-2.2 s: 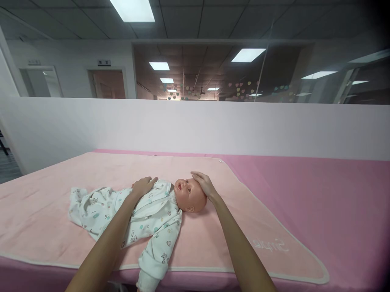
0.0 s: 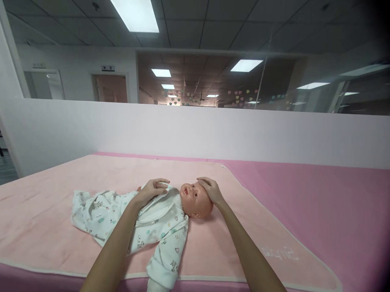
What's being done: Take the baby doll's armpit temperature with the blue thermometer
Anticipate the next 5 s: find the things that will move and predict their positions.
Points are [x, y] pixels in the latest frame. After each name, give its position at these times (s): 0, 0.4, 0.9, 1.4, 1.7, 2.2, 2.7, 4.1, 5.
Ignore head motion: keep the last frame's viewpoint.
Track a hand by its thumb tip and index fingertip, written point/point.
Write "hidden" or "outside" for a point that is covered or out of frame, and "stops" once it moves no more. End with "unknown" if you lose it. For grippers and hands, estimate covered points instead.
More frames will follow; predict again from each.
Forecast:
blue thermometer: hidden hidden [176, 183] [176, 161] [177, 172] [175, 152] [179, 163] [212, 236] [212, 236]
left hand: [167, 193]/[170, 184] [161, 183]/[164, 176] [161, 184]/[166, 180] [173, 195]/[173, 196] [173, 197]/[173, 196] [173, 196]/[174, 194] [171, 193]/[172, 191] [168, 191]/[169, 188] [169, 195]/[171, 192]
right hand: [200, 181]/[197, 181] [168, 189]/[170, 192] [183, 173]/[183, 176] [193, 152]/[191, 155] [186, 160]/[187, 163] [189, 151]/[189, 152] [196, 158]/[196, 160] [169, 205]/[161, 199] [169, 200]/[165, 198]

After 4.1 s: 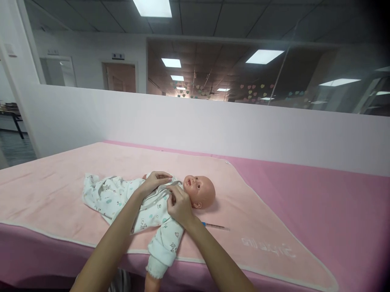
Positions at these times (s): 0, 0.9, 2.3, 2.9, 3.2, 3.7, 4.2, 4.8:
left hand: [172, 180]/[173, 178] [173, 185]/[175, 181] [173, 185]/[177, 180] [172, 186]/[177, 183] [171, 189]/[177, 184] [171, 188]/[176, 183] [172, 184]/[175, 182] [157, 191]/[159, 188]
right hand: [172, 193]/[165, 188] [173, 189]/[169, 186] [174, 190]/[169, 185] [174, 189]/[170, 183] [175, 188]/[170, 182] [175, 188]/[170, 182] [175, 188]/[170, 181] [160, 196]/[156, 193]

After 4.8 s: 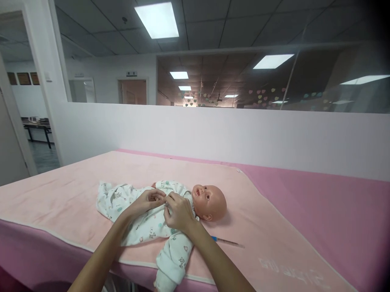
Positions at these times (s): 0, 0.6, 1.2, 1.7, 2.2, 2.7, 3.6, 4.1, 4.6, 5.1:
white patterned baby onesie: [155, 215] [154, 217] [153, 216] [153, 216] [154, 216] [153, 216] [152, 216] [151, 213] [151, 210] [151, 207]
left hand: [164, 201]/[166, 197] [164, 200]/[164, 196] [163, 197]/[163, 195] [166, 205]/[170, 193] [163, 202]/[165, 194] [162, 200]/[166, 195] [148, 211]/[152, 205] stops
right hand: [168, 206]/[163, 203] [168, 201]/[166, 203] [168, 199]/[165, 198] [169, 199]/[166, 196] [169, 198]/[167, 200] [164, 201]/[164, 197] [157, 204]/[155, 203] [160, 203]/[159, 205] stops

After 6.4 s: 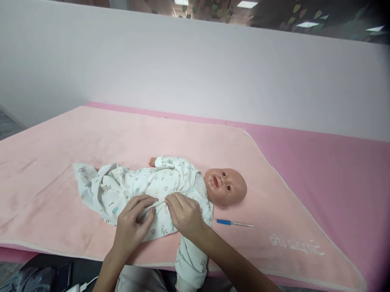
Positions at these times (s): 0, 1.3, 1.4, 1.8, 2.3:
white patterned baby onesie: [155, 197] [155, 197] [156, 198] [155, 198] [152, 209]
right hand: [168, 201]/[167, 203] [168, 201]/[168, 204] [168, 201]/[167, 204] [168, 199]/[167, 200] [165, 196]/[165, 195]

